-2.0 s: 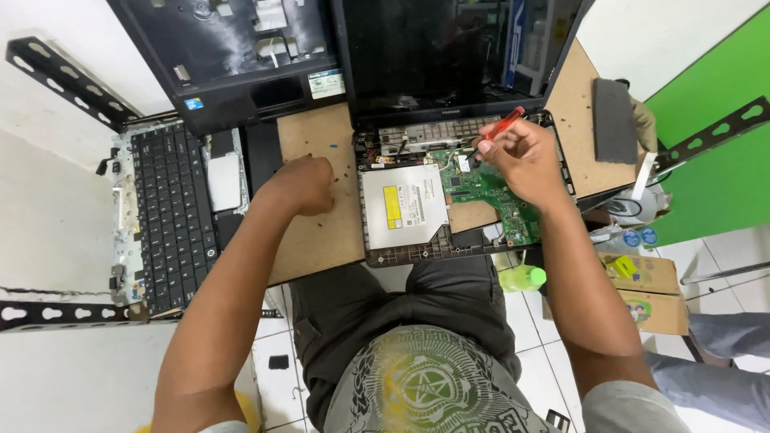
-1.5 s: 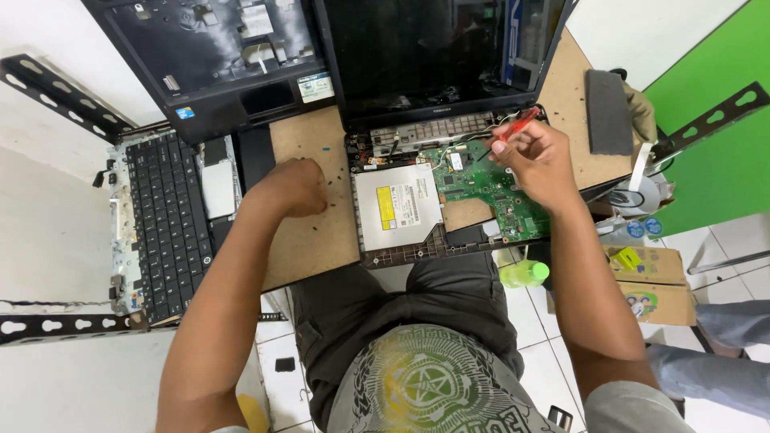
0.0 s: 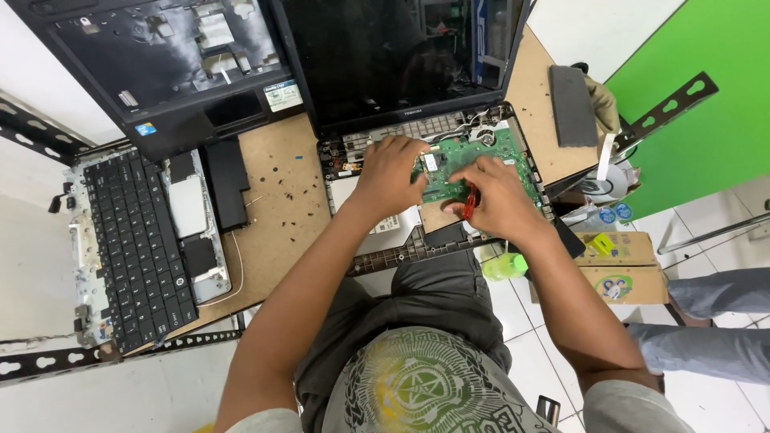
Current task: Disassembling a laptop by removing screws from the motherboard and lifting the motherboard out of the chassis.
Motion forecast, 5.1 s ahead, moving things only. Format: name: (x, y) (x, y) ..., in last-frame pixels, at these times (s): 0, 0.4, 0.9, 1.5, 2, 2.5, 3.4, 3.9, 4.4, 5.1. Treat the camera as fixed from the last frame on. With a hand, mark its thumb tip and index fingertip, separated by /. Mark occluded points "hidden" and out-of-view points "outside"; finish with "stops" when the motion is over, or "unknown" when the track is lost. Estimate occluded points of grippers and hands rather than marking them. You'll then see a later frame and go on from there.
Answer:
red-handled screwdriver: (469, 202) (468, 204) (466, 206) (465, 203) (461, 205) (464, 207) (459, 148) (430, 122) (416, 133) (406, 134)
left hand: (423, 176)/(427, 150) (412, 167)/(424, 158) (390, 146)/(407, 134) (378, 168)/(378, 168) (408, 165)/(407, 163) (399, 158)/(409, 155) (389, 166)/(389, 159) (389, 161)/(386, 160) (386, 157)/(384, 159) (383, 141)/(389, 117)
right hand: (450, 209)/(450, 184) (452, 205)/(449, 184) (451, 206)/(447, 187) (451, 204)/(447, 186) (449, 203)/(444, 187) (447, 204)/(445, 186) (442, 147)/(451, 137) (421, 124)/(413, 127) (404, 140)/(406, 134) (394, 145)/(399, 139)

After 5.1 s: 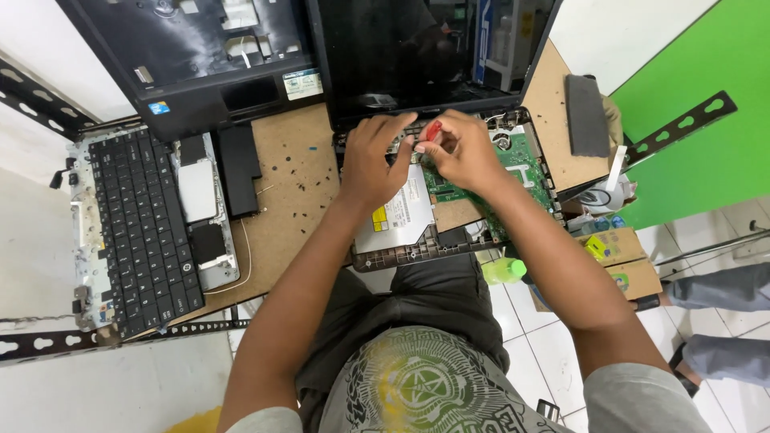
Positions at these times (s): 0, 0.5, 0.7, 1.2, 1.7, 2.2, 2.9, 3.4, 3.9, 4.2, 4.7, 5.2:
left hand: (407, 138)/(416, 115) (438, 128)/(450, 118) (446, 130)/(455, 126) (445, 122)/(426, 127) (439, 127)/(445, 129) (440, 122)/(431, 138) (434, 122)/(431, 131) (435, 129)/(443, 123) (439, 127)/(433, 130) (449, 129)/(444, 123) (439, 119)/(424, 133) (446, 132)/(449, 127)
right hand: (416, 144)/(421, 138) (423, 136)/(438, 140) (434, 131)/(443, 144) (425, 139)/(426, 122) (425, 142)/(431, 140) (428, 132)/(435, 127) (420, 143)/(428, 136) (413, 139)/(411, 141) (424, 132)/(431, 144) (426, 137)/(430, 151) (426, 142)/(434, 134) (409, 131)/(420, 143)

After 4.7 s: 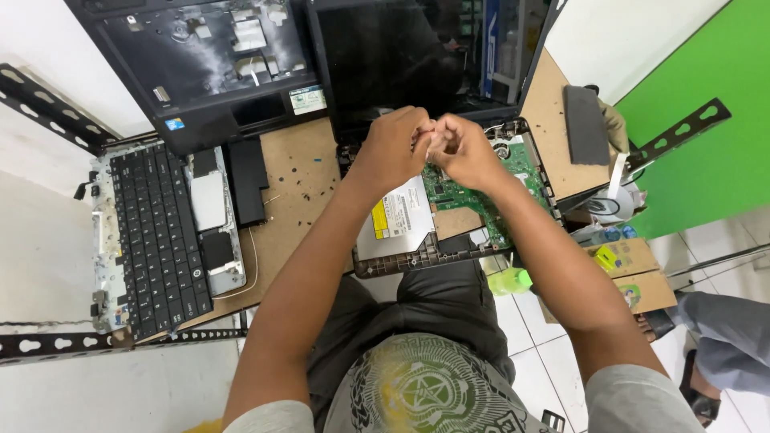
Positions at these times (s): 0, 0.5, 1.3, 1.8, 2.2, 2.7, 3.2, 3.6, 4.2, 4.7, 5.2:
left hand: (434, 129)/(421, 143) (441, 142)/(444, 137) (432, 142)/(444, 136) (433, 146)/(448, 128) (439, 138)/(425, 140) (436, 142)/(422, 140) (432, 144)/(431, 135) (439, 140)/(437, 132) (438, 142)/(432, 134) (438, 145)/(440, 139) (434, 136)/(431, 134)
right hand: (424, 152)/(431, 144) (406, 141)/(416, 153) (417, 154)/(410, 151) (428, 153)/(431, 153) (429, 146)/(436, 150) (417, 163)/(423, 162) (418, 157)/(401, 146) (417, 156)/(420, 154) (426, 155)/(433, 152) (428, 156)/(426, 158) (430, 158)/(426, 166)

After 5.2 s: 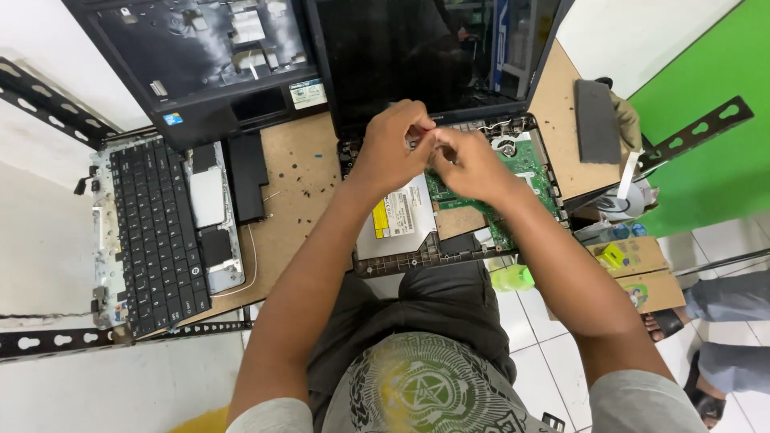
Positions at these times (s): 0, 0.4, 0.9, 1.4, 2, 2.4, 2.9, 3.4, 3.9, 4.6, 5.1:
red-handled screwdriver: (425, 132) (426, 139) (442, 142) (440, 144) (443, 142) (441, 135) (428, 132) (430, 130) (438, 135) stops
left hand: (435, 132)/(432, 131) (435, 135)/(439, 128) (435, 145)/(443, 122) (434, 142)/(442, 119) (437, 139)/(440, 136) (440, 138)/(454, 113) (444, 133)/(434, 138) (438, 128)/(429, 138) (438, 133)/(450, 132) (423, 143)/(431, 128) (406, 162)/(407, 161)
right hand: (432, 154)/(428, 163) (430, 143)/(434, 158) (441, 144)/(440, 156) (439, 141)/(445, 158) (438, 149)/(445, 154) (435, 140)/(430, 150) (426, 151)/(412, 139) (428, 147)/(424, 147) (443, 152)/(431, 153) (429, 150)/(418, 144) (424, 145)/(424, 133)

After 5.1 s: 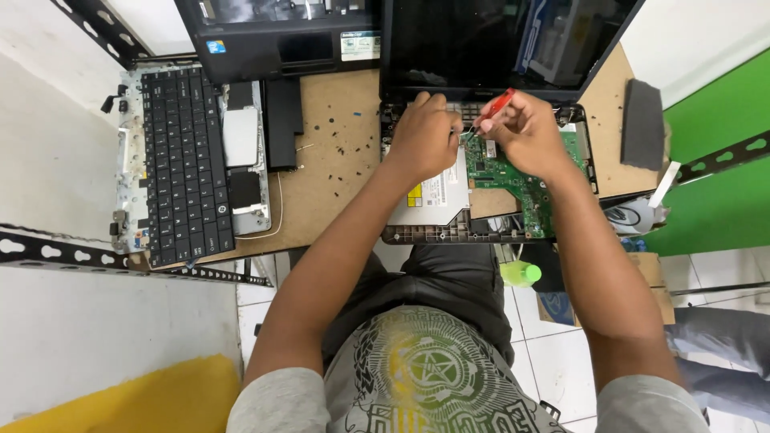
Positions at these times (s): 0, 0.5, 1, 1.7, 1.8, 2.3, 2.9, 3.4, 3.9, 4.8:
red-handled screwdriver: (494, 108) (509, 110) (532, 115) (354, 107) (342, 120) (332, 124) (314, 108) (428, 118) (533, 185) (505, 175)
left hand: (452, 137)/(453, 135) (463, 142)/(462, 143) (462, 144)/(465, 131) (324, 167)/(324, 168) (319, 174)/(320, 172) (312, 165)/(312, 170) (312, 166)/(312, 170) (309, 162)/(310, 167) (330, 161)/(330, 163) (356, 184)/(362, 181)
right hand: (478, 121)/(481, 108) (495, 121)/(498, 109) (515, 127)/(518, 118) (372, 116)/(382, 119) (367, 122)/(376, 130) (355, 131)/(365, 138) (325, 119)/(331, 130) (419, 133)/(411, 127) (511, 197)/(507, 181) (495, 197)/(499, 167)

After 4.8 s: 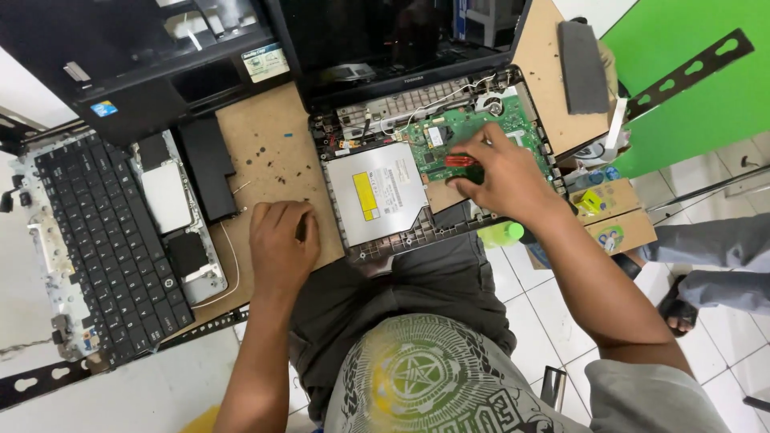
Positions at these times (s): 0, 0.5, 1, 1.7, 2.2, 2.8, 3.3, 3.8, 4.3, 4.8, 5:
red-handled screwdriver: (460, 161) (453, 191) (444, 197) (447, 198) (444, 195) (440, 201) (440, 200) (512, 166) (591, 124) stops
green laptop motherboard: (493, 126) (493, 126) (491, 137) (491, 137) (492, 136) (493, 139) (494, 141) (488, 139) (495, 146) stops
left hand: (308, 212)/(313, 208) (380, 197)/(372, 185) (419, 194)/(404, 169) (429, 199)/(410, 159) (423, 179)/(400, 149) (426, 185)/(406, 155) (427, 181)/(409, 151) (428, 183)/(417, 146) (436, 176)/(441, 148) (440, 169)/(437, 167) (441, 171)/(433, 164)
right hand: (455, 186)/(451, 155) (453, 183)/(450, 176) (436, 186)/(446, 187) (437, 184)/(447, 185) (433, 179)/(446, 182) (440, 192)/(446, 189) (436, 188)/(443, 188) (492, 161)/(494, 153) (589, 117)/(543, 139) stops

